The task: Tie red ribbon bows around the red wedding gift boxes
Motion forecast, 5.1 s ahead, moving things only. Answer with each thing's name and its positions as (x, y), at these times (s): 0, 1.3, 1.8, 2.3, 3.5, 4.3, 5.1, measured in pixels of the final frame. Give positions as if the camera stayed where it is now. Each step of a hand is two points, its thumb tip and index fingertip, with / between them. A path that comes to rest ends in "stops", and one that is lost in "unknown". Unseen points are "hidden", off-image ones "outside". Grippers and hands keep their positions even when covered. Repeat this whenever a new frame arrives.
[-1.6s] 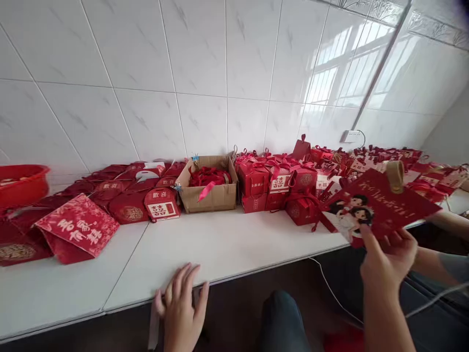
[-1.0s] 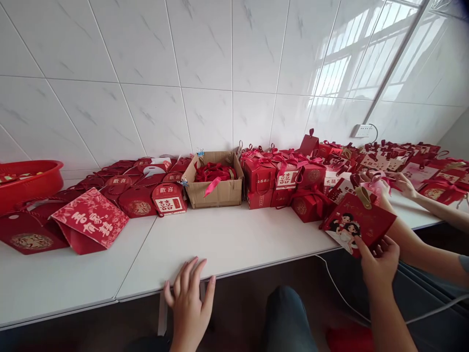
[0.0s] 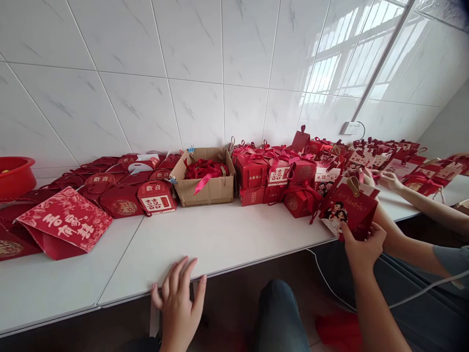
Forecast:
red gift box with couple picture and gold loop handle: (349, 208) (352, 195) (312, 204) stops
red floral gift box with gold characters: (64, 223) (64, 223) (64, 223) (67, 230) (140, 228) (117, 225) (117, 225)
left hand: (199, 278)/(198, 263) (200, 276)/(198, 261) (180, 282)/(178, 266) (46, 216)/(22, 216) (117, 221)/(116, 224) (176, 210)/(199, 222) (188, 234)/(197, 238)
right hand: (340, 222)/(366, 221) (325, 206)/(357, 201) unknown

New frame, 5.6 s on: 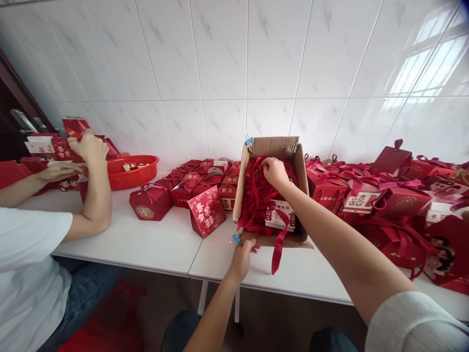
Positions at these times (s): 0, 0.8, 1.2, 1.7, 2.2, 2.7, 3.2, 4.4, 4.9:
left hand: (254, 237)/(257, 244) (253, 237)/(257, 243) (253, 237)/(258, 242) (254, 235)/(259, 239) (255, 235)/(259, 237) (254, 234)/(260, 239) (254, 224)/(262, 235) unknown
right hand: (267, 166)/(261, 164) (267, 168)/(265, 167) (272, 161)/(271, 163) (275, 179)/(277, 174) (279, 171)/(279, 167) (293, 169)/(293, 166) (356, 205)/(347, 200) unknown

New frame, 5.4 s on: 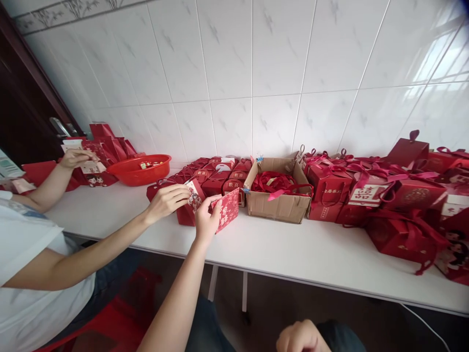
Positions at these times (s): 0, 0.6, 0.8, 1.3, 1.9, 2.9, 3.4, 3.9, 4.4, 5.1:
red floral gift box with gold characters: (225, 209) (281, 281) (286, 283) (293, 292) (299, 291) (289, 304) (292, 306) (288, 307) (285, 303) (290, 295)
dark red handle strap: hidden (284, 289) (289, 291) (293, 307) (291, 288) (270, 323) (274, 328) (282, 348) (276, 335) (281, 307)
left hand: (219, 201)/(220, 198) (266, 270)/(272, 264) (269, 276)/(275, 269) (274, 297)/(285, 290) (269, 294)/(269, 299) (272, 314)/(285, 313) (274, 316)/(284, 312) (278, 343)/(289, 331) (283, 344)/(282, 327) (272, 313)/(279, 308)

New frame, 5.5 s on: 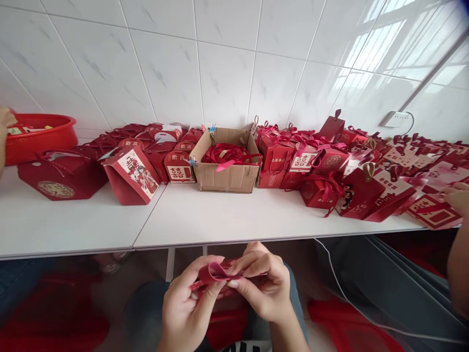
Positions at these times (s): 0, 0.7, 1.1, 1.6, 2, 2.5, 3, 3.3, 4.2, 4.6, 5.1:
red floral gift box with gold characters: (232, 274) (312, 205) (305, 192) stops
dark red handle strap: (213, 272) (346, 176) (315, 168) stops
gold handle strap: hidden hidden (220, 151) (220, 151) (220, 151) (221, 148) (238, 167) (257, 189) (242, 296) (240, 302) (229, 313)
left hand: (220, 273)/(218, 262) (213, 263)/(209, 236) (198, 246)/(191, 225) (220, 180)/(220, 179) (214, 204)/(221, 198) (212, 205)/(221, 200) (215, 201)/(221, 192) (216, 189)/(221, 174) (234, 295)/(210, 283) (236, 301)/(207, 273) (232, 293)/(209, 273)
right hand: (231, 282)/(248, 286) (342, 192)/(359, 204) (294, 194)/(329, 188) (265, 172)/(268, 152) (244, 143)/(233, 142) (220, 159)/(216, 159) (252, 158)/(248, 160) (267, 195)/(267, 199) (242, 311)/(242, 299) (236, 319)/(243, 309) (231, 309)/(234, 302)

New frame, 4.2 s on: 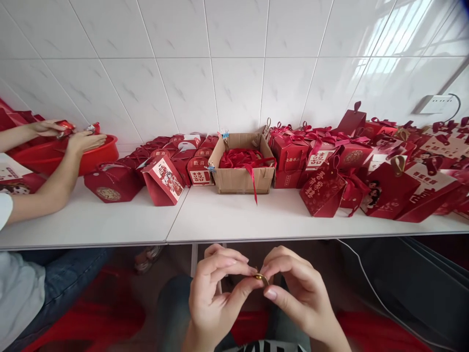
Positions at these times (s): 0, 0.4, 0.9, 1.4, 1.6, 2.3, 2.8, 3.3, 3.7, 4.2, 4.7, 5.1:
gold handle strap: (262, 281) (260, 286) (251, 295) (252, 285) (253, 295) (251, 300) (244, 264) (256, 285) (239, 248) (239, 247) (231, 244) (252, 260)
left hand: (254, 281)/(234, 266) (256, 286)/(230, 259) (253, 279)/(231, 261) (239, 271)/(239, 259) (246, 272)/(247, 268) (249, 284)/(250, 284) (243, 268)/(243, 282) (254, 283)/(249, 297) (241, 264)/(246, 268) (250, 267)/(254, 271) (250, 263)/(254, 268) (248, 253)/(247, 264)
right hand: (263, 294)/(262, 282) (257, 300)/(263, 292) (252, 292)/(255, 286) (254, 273)/(256, 274) (253, 279)/(253, 284) (252, 291)/(254, 296) (250, 276)/(251, 283) (256, 294)/(257, 304) (252, 266)/(251, 275) (259, 267)/(252, 278) (256, 269)/(258, 279) (259, 267)/(255, 260)

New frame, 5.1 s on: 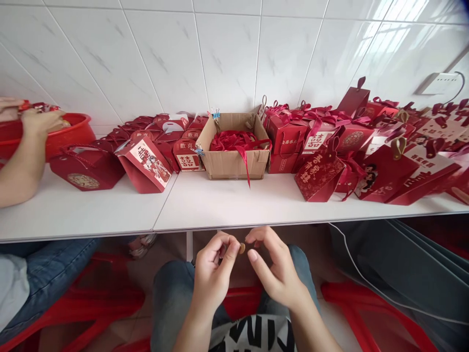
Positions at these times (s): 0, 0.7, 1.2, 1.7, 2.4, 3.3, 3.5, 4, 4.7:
red gift box with cream illustrated panel: (146, 163) (146, 163) (143, 166) (207, 206) (234, 241) (241, 249) (244, 249) (238, 262) (236, 262)
gold handle strap: (243, 248) (246, 272) (251, 268) (243, 252) (232, 253) (231, 249) (219, 255) (193, 273) (218, 288)
left hand: (238, 242)/(238, 252) (244, 249)/(242, 256) (146, 160)/(103, 149) (189, 189)/(185, 184) (224, 236)/(229, 231) (237, 253)/(204, 233) (224, 253)/(213, 241) (165, 273)/(162, 277) (224, 282)/(235, 265)
right hand: (250, 255)/(246, 249) (246, 264)/(247, 265) (254, 255)/(257, 258) (254, 254)/(260, 260) (236, 239)/(235, 240) (244, 242)/(257, 239) (247, 241)/(262, 238) (234, 266)/(248, 258) (231, 278)/(246, 271)

